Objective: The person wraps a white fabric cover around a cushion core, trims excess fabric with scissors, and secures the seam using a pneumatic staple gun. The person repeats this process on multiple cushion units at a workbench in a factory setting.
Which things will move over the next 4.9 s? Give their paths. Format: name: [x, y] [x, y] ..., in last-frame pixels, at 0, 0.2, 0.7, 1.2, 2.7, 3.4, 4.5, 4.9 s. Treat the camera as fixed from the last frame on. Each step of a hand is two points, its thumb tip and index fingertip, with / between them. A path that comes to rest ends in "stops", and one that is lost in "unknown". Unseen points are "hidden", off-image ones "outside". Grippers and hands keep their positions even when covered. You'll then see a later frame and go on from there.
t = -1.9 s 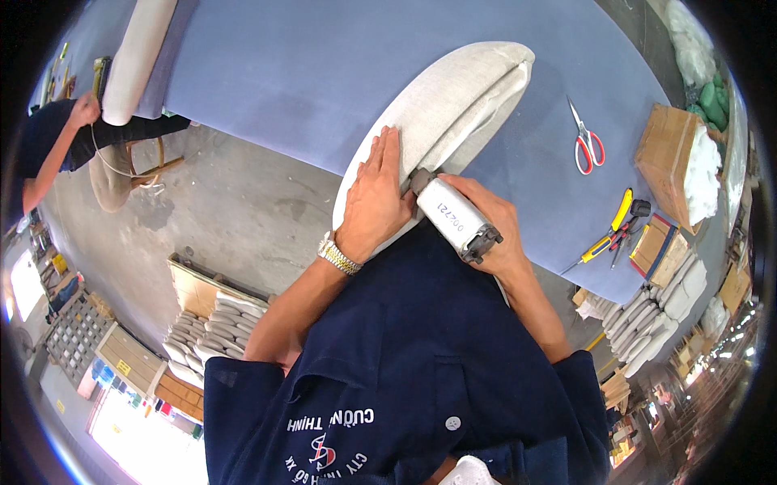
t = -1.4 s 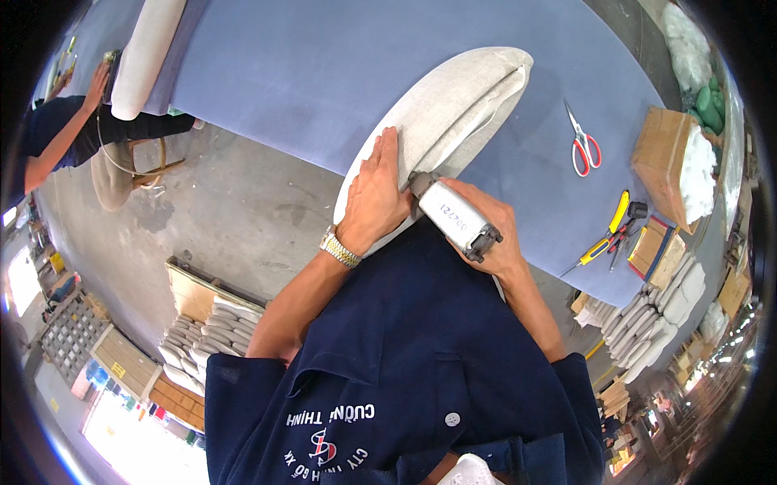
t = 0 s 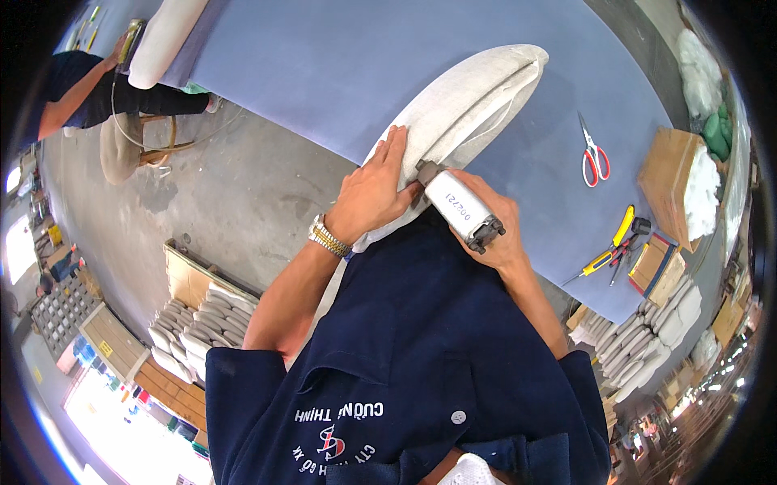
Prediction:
white fabric-covered cushion: [447, 131] [455, 133] [452, 131] [453, 133] [430, 104] [432, 111] [431, 121] [430, 119]
silver pneumatic staple gun: [460, 206] [463, 212] [463, 218] [463, 222] [390, 154] [392, 158] [381, 194] [385, 194]
left hand: [410, 186]/[398, 127] [413, 193]/[403, 130] [417, 194]/[403, 133] [418, 197]/[406, 135] [385, 84]/[399, 88] [375, 108]/[400, 94] [358, 160]/[374, 103] [363, 166]/[377, 105]
right hand: [447, 216]/[451, 169] [451, 223]/[453, 176] [451, 227]/[452, 182] [448, 230]/[451, 188] [377, 167]/[407, 131] [374, 173]/[404, 138] [364, 199]/[393, 160] [366, 197]/[392, 160]

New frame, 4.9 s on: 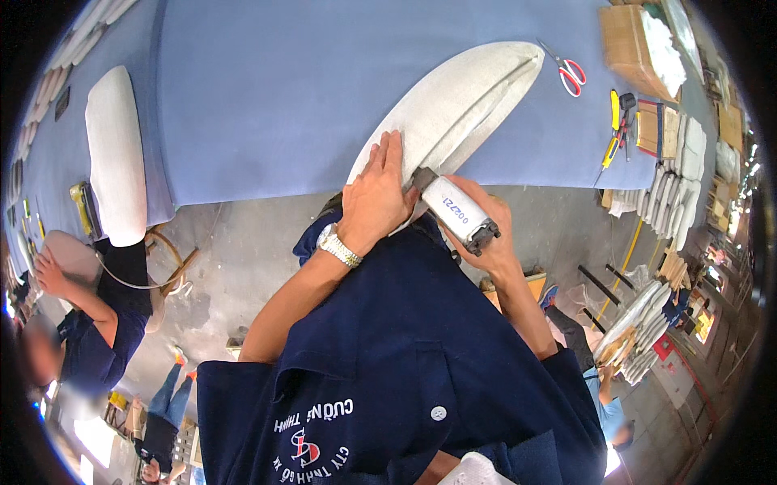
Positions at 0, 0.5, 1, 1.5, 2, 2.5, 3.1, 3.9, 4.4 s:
white fabric-covered cushion: [444, 121] [442, 126] [440, 128] [440, 132] [441, 129] [441, 131] [440, 133] [431, 135] [432, 134]
silver pneumatic staple gun: [456, 210] [455, 221] [458, 214] [454, 226] [446, 234] [436, 223] [438, 237] [427, 243] [424, 233]
left hand: [409, 191]/[390, 132] [409, 196]/[397, 133] [418, 202]/[390, 137] [407, 206]/[385, 145] [395, 209]/[381, 146] [391, 209]/[375, 147] [391, 217]/[378, 156] [384, 221]/[367, 163] [376, 216]/[366, 161]
right hand: [441, 220]/[446, 178] [444, 230]/[445, 188] [443, 225]/[448, 184] [442, 235]/[443, 193] [435, 241]/[436, 199] [426, 233]/[426, 192] [425, 244]/[426, 204] [416, 251]/[414, 213] [413, 240]/[412, 200]

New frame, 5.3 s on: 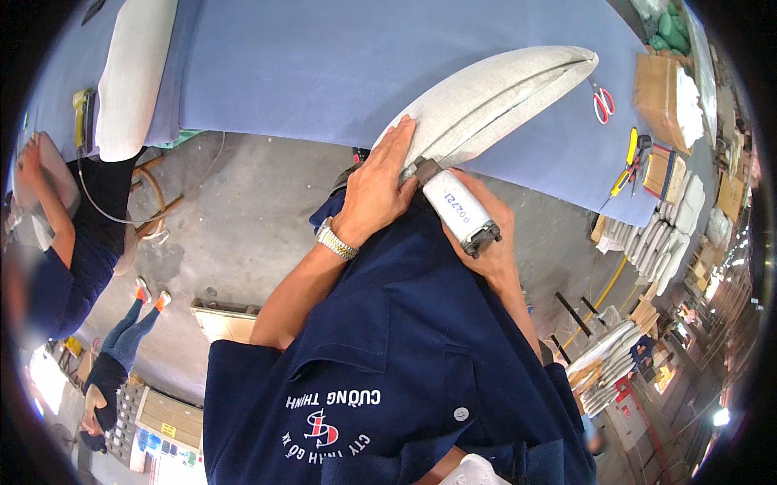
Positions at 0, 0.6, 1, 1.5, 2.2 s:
white fabric-covered cushion: [478, 112] [479, 109] [485, 124] [488, 136] [521, 31]
silver pneumatic staple gun: [458, 207] [458, 209] [523, 204] [568, 129] hidden
left hand: [410, 179]/[410, 120] [411, 187]/[406, 125] [436, 195]/[413, 134] [435, 198]/[425, 156] [475, 181]/[460, 150]
right hand: [445, 216]/[452, 172] [446, 222]/[448, 176] [515, 219]/[516, 179] [563, 139]/[567, 119] [584, 35]/[582, 8]

